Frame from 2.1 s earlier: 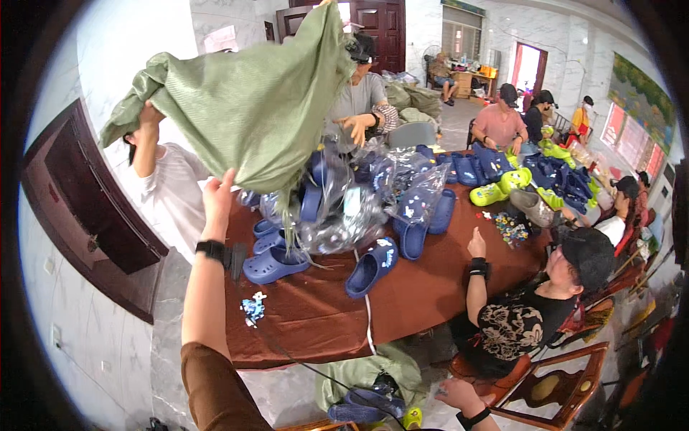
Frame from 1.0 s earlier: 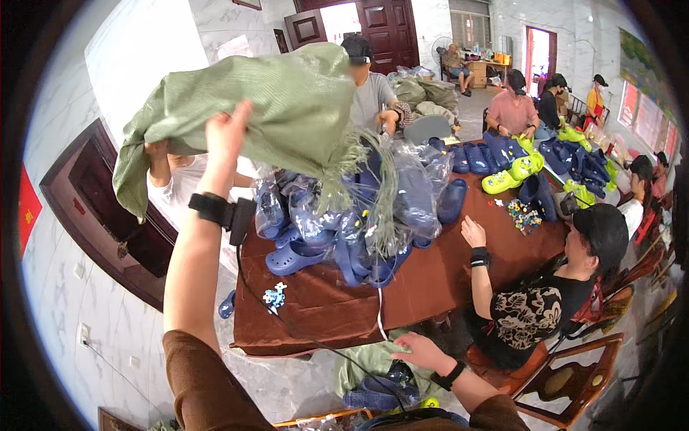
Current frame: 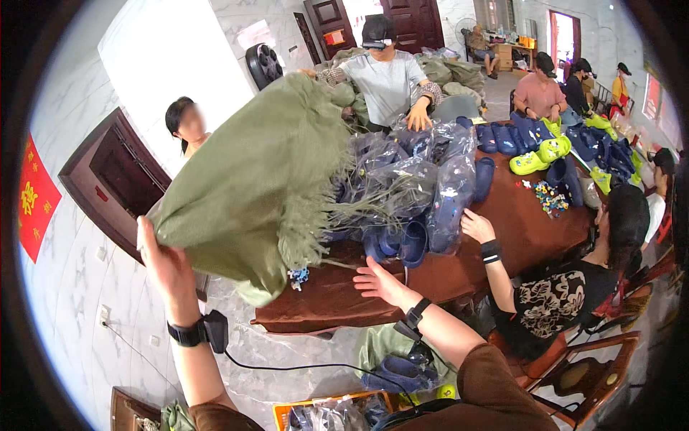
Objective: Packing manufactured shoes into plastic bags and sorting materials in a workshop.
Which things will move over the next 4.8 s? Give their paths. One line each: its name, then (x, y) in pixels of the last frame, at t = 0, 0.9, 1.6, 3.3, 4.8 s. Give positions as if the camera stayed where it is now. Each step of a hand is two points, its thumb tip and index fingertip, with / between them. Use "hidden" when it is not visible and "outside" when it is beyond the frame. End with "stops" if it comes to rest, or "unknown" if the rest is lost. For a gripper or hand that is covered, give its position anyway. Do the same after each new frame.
green woven sack: (258, 189) outside outside hidden hidden
left hand: (143, 222)/(151, 208) outside outside unknown
right hand: (371, 257)/(358, 272) outside unknown

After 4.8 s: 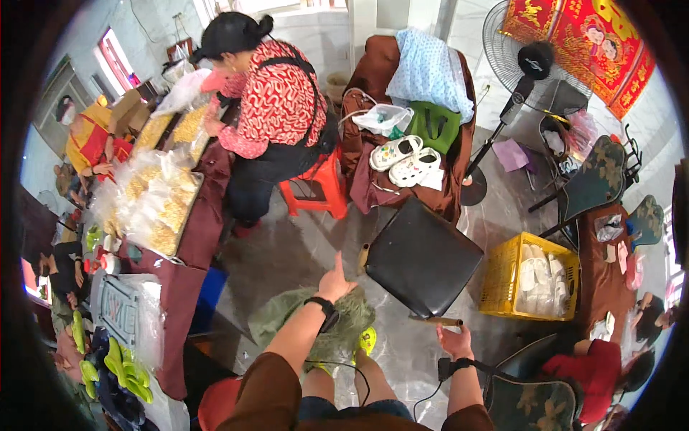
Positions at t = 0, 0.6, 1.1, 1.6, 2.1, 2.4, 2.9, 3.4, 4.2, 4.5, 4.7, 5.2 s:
green woven sack: (318, 323) (298, 275) (240, 293) (239, 287) (215, 302) (237, 316) (267, 334) (284, 312) (270, 325) (258, 320) (237, 315) (256, 318)
wooden chair with black padded seat: (422, 259) (378, 260) (303, 260) (291, 240) stops
left hand: (351, 286)/(335, 258) (318, 280)/(315, 276) (240, 290)/(237, 286) (230, 266)/(226, 263) (222, 327)/(216, 300) (222, 330)/(225, 316) (238, 294)/(246, 289) (220, 311)/(213, 300) (244, 328)/(237, 295) (190, 286)/(188, 277) (148, 275)/(145, 264) (186, 311)/(187, 298)
right hand: (459, 320)/(442, 323) (426, 328)/(425, 333) (349, 312)/(349, 316) (334, 276)/(332, 281) (248, 313)/(248, 287) (285, 328)/(278, 328) (308, 328)/(310, 309) (365, 283)/(362, 272) (301, 293)/(301, 282) (346, 309)/(347, 294) (367, 316)/(366, 305) (362, 310)/(355, 302)

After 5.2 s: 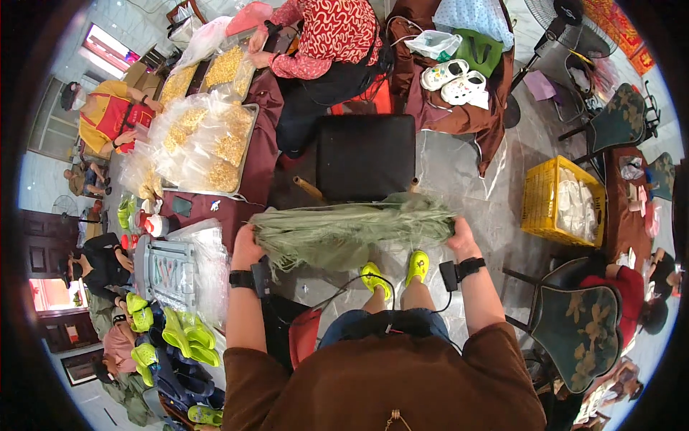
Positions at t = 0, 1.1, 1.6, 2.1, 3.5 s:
green woven sack: (350, 232) (348, 222) (354, 233) (351, 226) (351, 201)
left hand: (268, 242)/(267, 229) (279, 227)/(277, 216) (228, 254)/(228, 246) (344, 207)/(348, 206) (288, 193)/(286, 189)
right hand: (447, 212)/(439, 206) (404, 202)/(401, 189) (478, 209)/(471, 200) (368, 246)/(363, 206) (412, 186)/(411, 182)

